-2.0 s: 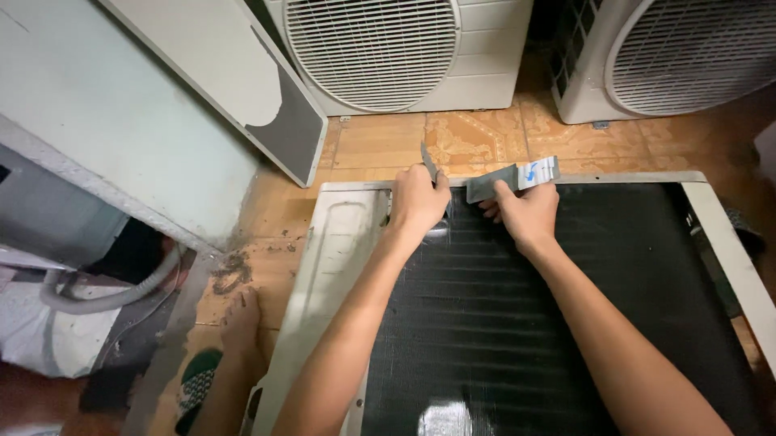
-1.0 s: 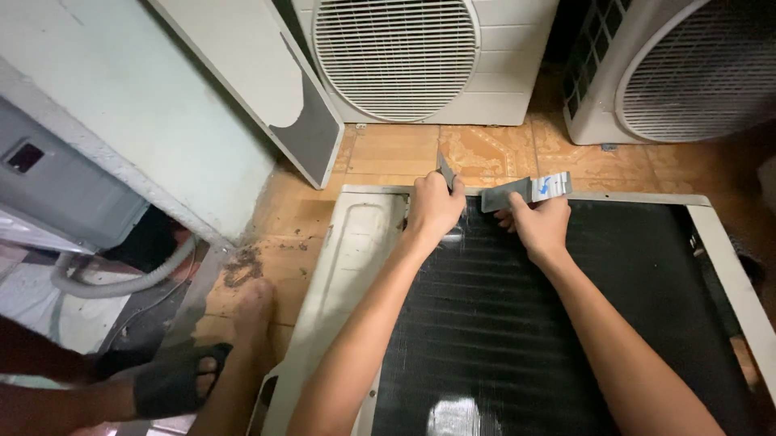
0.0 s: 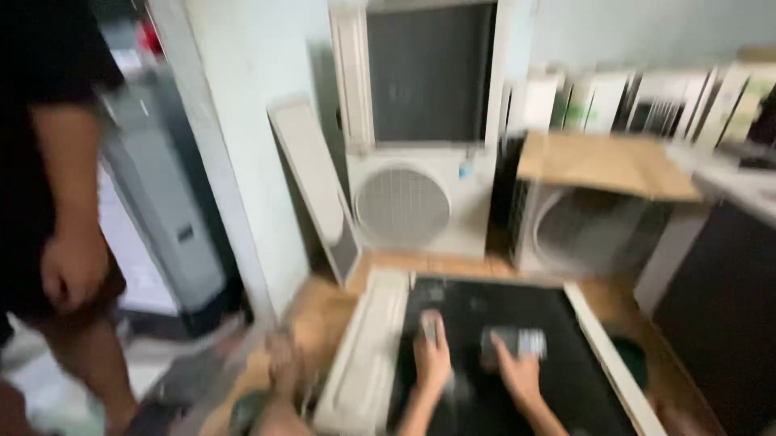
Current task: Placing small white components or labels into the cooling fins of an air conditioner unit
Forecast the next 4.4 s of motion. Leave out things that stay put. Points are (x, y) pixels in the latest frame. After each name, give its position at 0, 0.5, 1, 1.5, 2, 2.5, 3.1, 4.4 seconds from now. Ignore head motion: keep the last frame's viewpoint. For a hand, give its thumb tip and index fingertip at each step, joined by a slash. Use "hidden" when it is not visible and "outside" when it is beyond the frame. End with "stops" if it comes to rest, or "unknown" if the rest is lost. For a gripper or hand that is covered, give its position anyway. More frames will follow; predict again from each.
gray metal scraper blade: (430, 328) (443, 365) (452, 373) (457, 373) stops
gray scraper blade with white and blue label: (514, 343) (506, 373) (492, 372) (489, 371) (486, 372) (484, 374) (486, 373) (491, 373)
left hand: (441, 319)/(441, 312) (449, 362)/(448, 350) (448, 377)/(451, 350) (453, 374)/(455, 352) (454, 373)/(455, 353) (451, 374)/(454, 353) (441, 378)/(453, 356) (443, 379)/(455, 359)
right hand: (495, 335)/(500, 341) (487, 374)/(494, 393) (489, 378)/(491, 353) (489, 377)/(489, 354) (486, 379)/(486, 354) (486, 382)/(487, 356) (498, 384)/(493, 356) (492, 385)/(496, 360)

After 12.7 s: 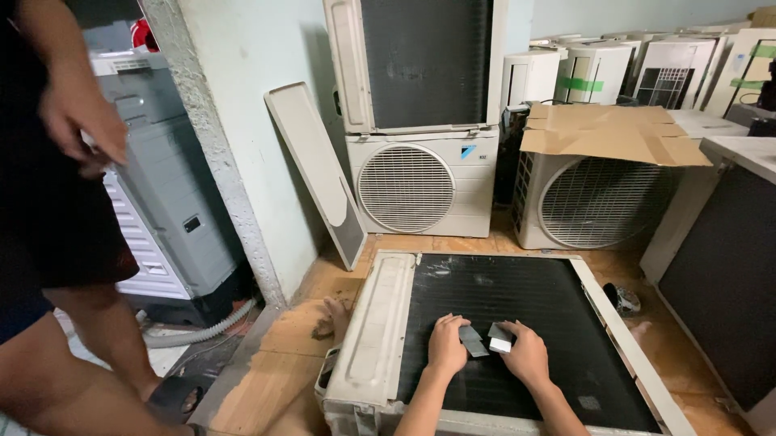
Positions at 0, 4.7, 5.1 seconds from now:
gray metal scraper blade: (472, 340) (454, 375) (454, 375)
gray scraper blade with white and blue label: (500, 338) (517, 382) (517, 382)
left hand: (456, 342)/(468, 325) (443, 394)/(433, 370) (465, 409)/(458, 354)
right hand: (500, 346)/(501, 326) (559, 399)/(568, 388) (501, 420)/(503, 353)

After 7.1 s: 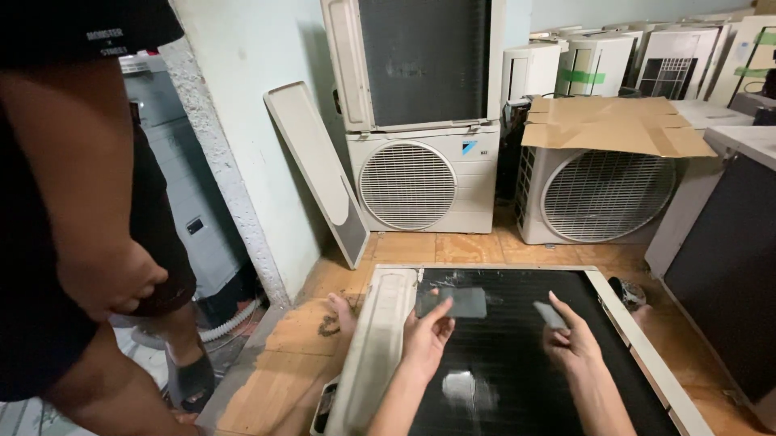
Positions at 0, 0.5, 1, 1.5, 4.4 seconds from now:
gray metal scraper blade: (452, 303) (432, 315) (449, 321) (452, 322) (455, 320)
gray scraper blade with white and blue label: (550, 317) (529, 331) (501, 320) (500, 319) (482, 316)
left hand: (446, 306)/(436, 294) (432, 312)/(438, 307) (458, 319)/(449, 308) (460, 309)/(465, 315) (454, 312)/(456, 315)
right hand: (558, 298)/(554, 307) (535, 311)/(521, 304) (513, 312)/(499, 308) (520, 303)/(497, 303) outside

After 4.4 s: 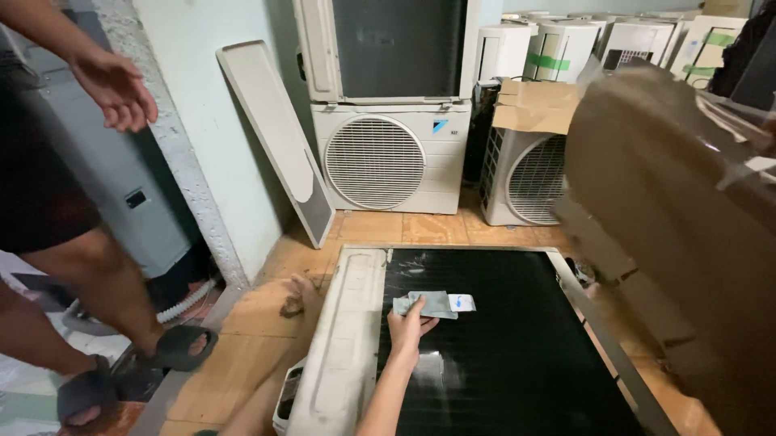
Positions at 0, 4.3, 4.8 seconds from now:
large brown cardboard sheet: (679, 242) (604, 307) (604, 307)

